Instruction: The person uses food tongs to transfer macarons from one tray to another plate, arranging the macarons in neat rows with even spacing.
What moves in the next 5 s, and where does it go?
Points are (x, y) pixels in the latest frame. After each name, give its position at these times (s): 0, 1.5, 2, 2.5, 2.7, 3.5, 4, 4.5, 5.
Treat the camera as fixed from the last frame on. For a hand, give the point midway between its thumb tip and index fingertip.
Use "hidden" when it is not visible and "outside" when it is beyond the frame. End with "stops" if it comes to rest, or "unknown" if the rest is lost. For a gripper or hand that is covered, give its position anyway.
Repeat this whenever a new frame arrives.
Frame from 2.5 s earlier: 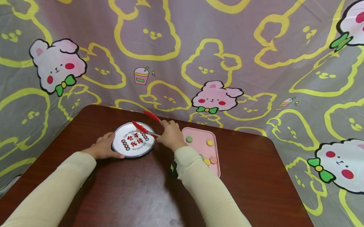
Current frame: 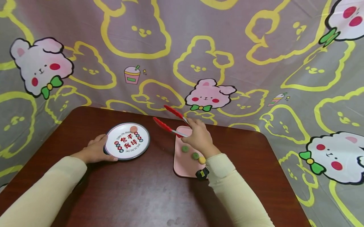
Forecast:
red-tipped metal food tongs: (175, 124) (186, 133) (189, 137) (193, 141) (193, 143) (197, 148) (200, 151) stops
right hand: (183, 129) (193, 139) (196, 143) (200, 147) (201, 149) (206, 152) (209, 155) (210, 157) (210, 158)

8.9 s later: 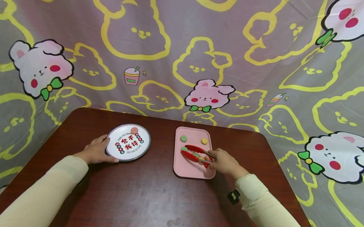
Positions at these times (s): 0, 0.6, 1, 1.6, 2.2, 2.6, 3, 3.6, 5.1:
red-tipped metal food tongs: (201, 156) (202, 155) (202, 153) (202, 151) (201, 148) (200, 146) (198, 145) (193, 143) (182, 140)
green macaron: (184, 149) (185, 147) (186, 145) (186, 141) (185, 138) (183, 136) (181, 135) (176, 134) (164, 131)
right hand: (208, 160) (209, 160) (210, 158) (210, 155) (209, 152) (207, 151) (205, 150) (200, 148) (187, 146)

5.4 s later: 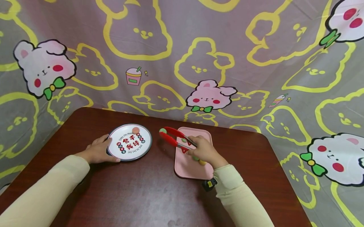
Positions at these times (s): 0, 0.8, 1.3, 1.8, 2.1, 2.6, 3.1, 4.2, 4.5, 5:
red-tipped metal food tongs: (180, 140) (175, 139) (171, 138) (168, 139) (167, 138) (165, 139) (163, 139) (160, 140) stops
green macaron: (163, 131) (157, 130) (154, 129) (151, 131) (150, 130) (148, 131) (146, 132) (144, 133) stops
right hand: (186, 147) (181, 147) (177, 146) (174, 147) (172, 145) (169, 146) (169, 147) (165, 146) stops

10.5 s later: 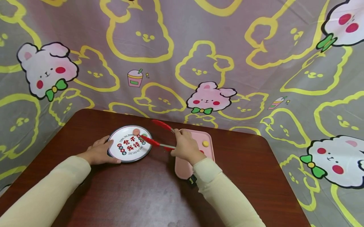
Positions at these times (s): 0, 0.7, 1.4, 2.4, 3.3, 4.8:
red-tipped metal food tongs: (163, 137) (173, 136) (180, 138) (188, 141) (193, 143) (199, 147)
right hand: (173, 141) (182, 140) (189, 142) (196, 147) (201, 151) (205, 152)

